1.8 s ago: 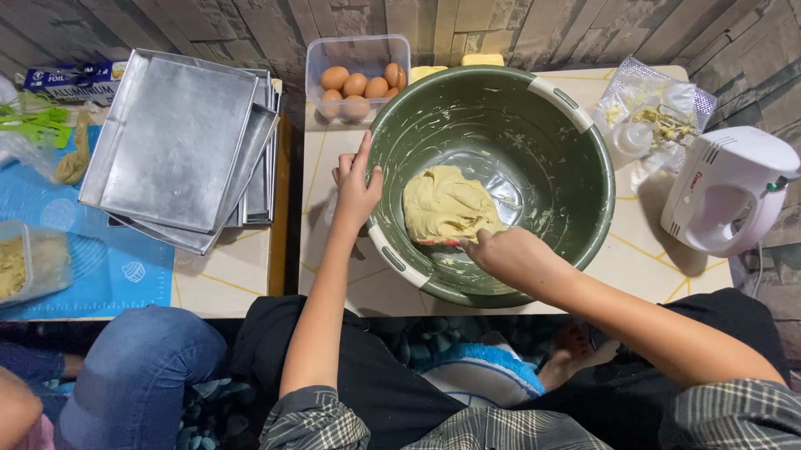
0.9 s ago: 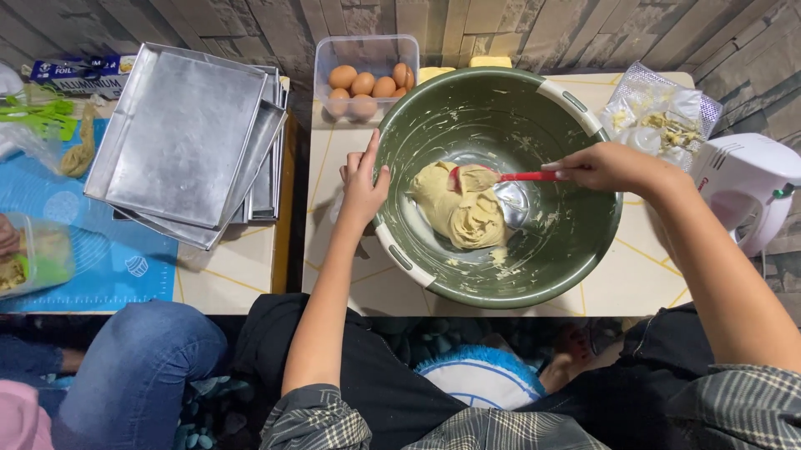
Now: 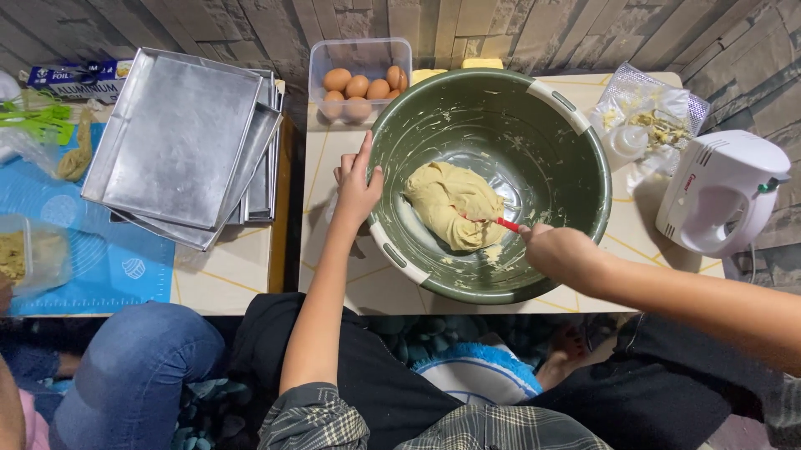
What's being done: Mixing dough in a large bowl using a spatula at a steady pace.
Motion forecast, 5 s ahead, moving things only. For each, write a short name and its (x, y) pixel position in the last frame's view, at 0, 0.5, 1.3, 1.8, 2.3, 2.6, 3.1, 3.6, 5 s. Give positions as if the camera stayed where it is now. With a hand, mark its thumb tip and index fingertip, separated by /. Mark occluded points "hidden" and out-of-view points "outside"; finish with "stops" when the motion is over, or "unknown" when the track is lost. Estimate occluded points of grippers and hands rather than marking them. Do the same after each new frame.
red spatula: (506, 224) (569, 237) (504, 244) (463, 217) (483, 181) (532, 165) (493, 146) (463, 210) (525, 219)
lump of pale yellow dough: (454, 205) (454, 208) (452, 204) (441, 193) (450, 191) (452, 186) (451, 187) stops
right hand: (545, 240)/(520, 227) (630, 246)/(625, 218) (547, 261)/(535, 257) (502, 222)/(495, 219) (498, 181)/(508, 184) (563, 165)/(556, 182) (539, 155)/(537, 153) (482, 223)/(484, 223) (573, 229)/(559, 224)

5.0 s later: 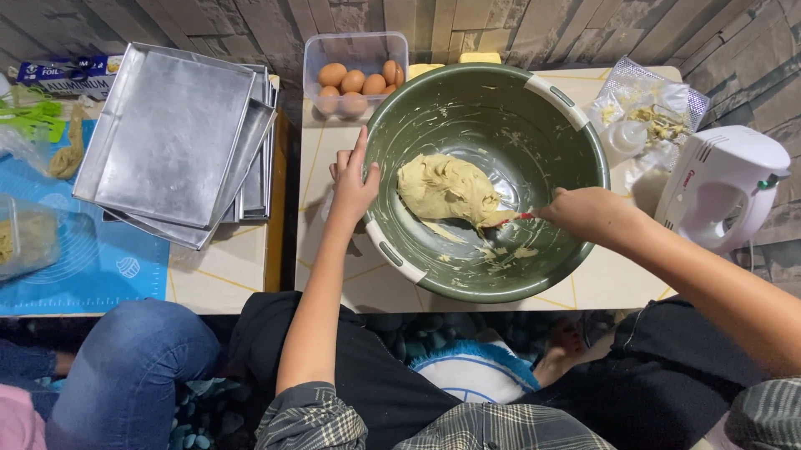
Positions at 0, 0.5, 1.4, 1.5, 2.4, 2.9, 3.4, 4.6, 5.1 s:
red spatula: (523, 216) (538, 173) (461, 199) (464, 210) (511, 207) (542, 193) (508, 171) (516, 205) (466, 240)
right hand: (572, 226)/(557, 221) (571, 179)/(568, 173) (484, 212)/(481, 206) (484, 224)/(485, 217) (542, 210)/(541, 207) (572, 202)/(595, 193) (555, 181)/(550, 177) (592, 232)/(550, 215) (527, 264)/(487, 240)

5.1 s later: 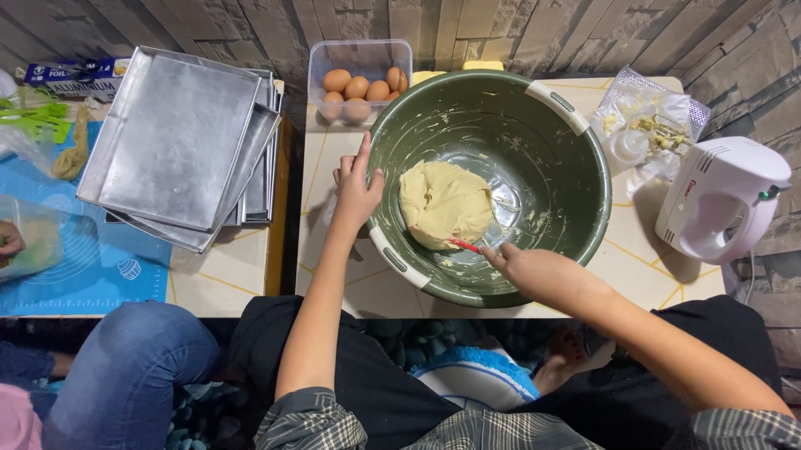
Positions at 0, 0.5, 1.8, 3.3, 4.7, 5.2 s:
red spatula: (469, 246) (472, 220) hidden (502, 241) stops
left hand: (376, 172)/(366, 137) (375, 173)/(365, 138) (248, 211)/(241, 195) (293, 201)/(290, 181) (377, 184)/(366, 153) (376, 183)/(367, 153)
right hand: (530, 271)/(490, 247) (512, 243)/(493, 231) (363, 183)/(362, 187) (394, 140)/(399, 140) (511, 89)/(513, 84) (440, 116)/(446, 108)

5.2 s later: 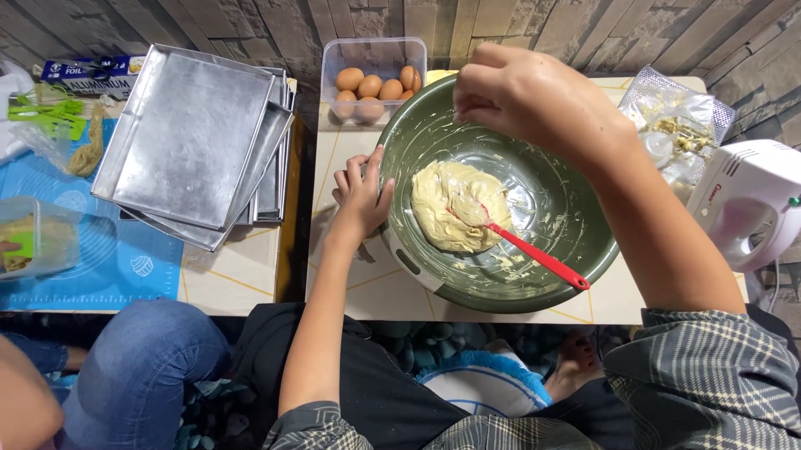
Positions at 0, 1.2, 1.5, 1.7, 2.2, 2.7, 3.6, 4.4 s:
right hand: (461, 114)/(469, 106) (441, 112)/(437, 112) (447, 98)/(449, 100) (463, 93)/(462, 91) (481, 92)/(476, 89) (477, 103)/(483, 97) (451, 158)/(459, 156) (476, 168)/(460, 148)

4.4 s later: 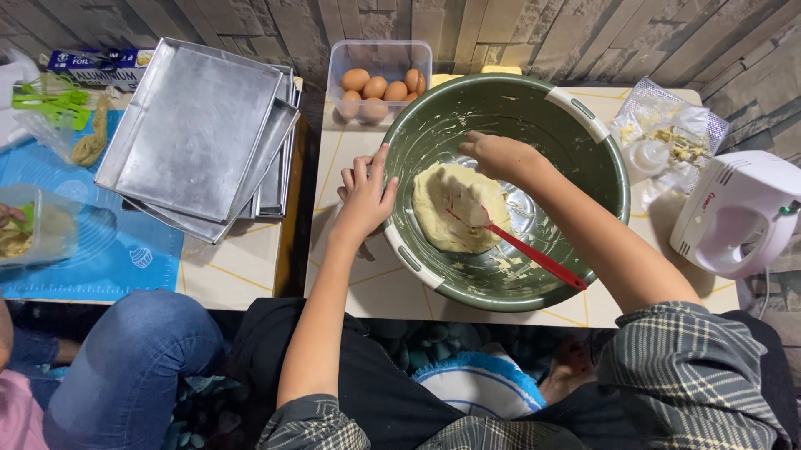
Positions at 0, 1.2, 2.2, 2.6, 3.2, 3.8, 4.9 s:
red spatula: (518, 245) (518, 245) (518, 243) (516, 198) (481, 199) (549, 225) (538, 150)
right hand: (476, 170)/(462, 150) (497, 188)/(486, 174) (504, 253)/(511, 226) (584, 209)/(569, 202) (518, 217)/(493, 200) (625, 228)/(574, 216) (568, 161)/(559, 153)

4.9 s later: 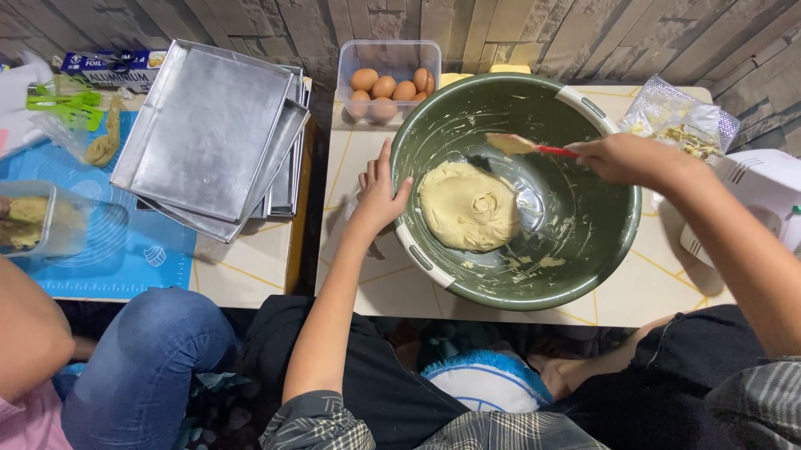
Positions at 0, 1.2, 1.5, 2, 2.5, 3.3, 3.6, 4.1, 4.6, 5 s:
red spatula: (551, 150) (515, 207) (563, 201) (517, 203) (515, 246) (594, 204) (580, 207) (537, 183) (521, 206) (536, 221)
right hand: (580, 161)/(571, 153) (564, 217)/(531, 202) (616, 216)/(587, 199) (538, 230)/(528, 216) (574, 271)/(541, 253) (632, 207)/(613, 203) (606, 211)/(595, 206) (553, 188)/(557, 185) (592, 222)/(567, 211) (576, 244)/(564, 233)

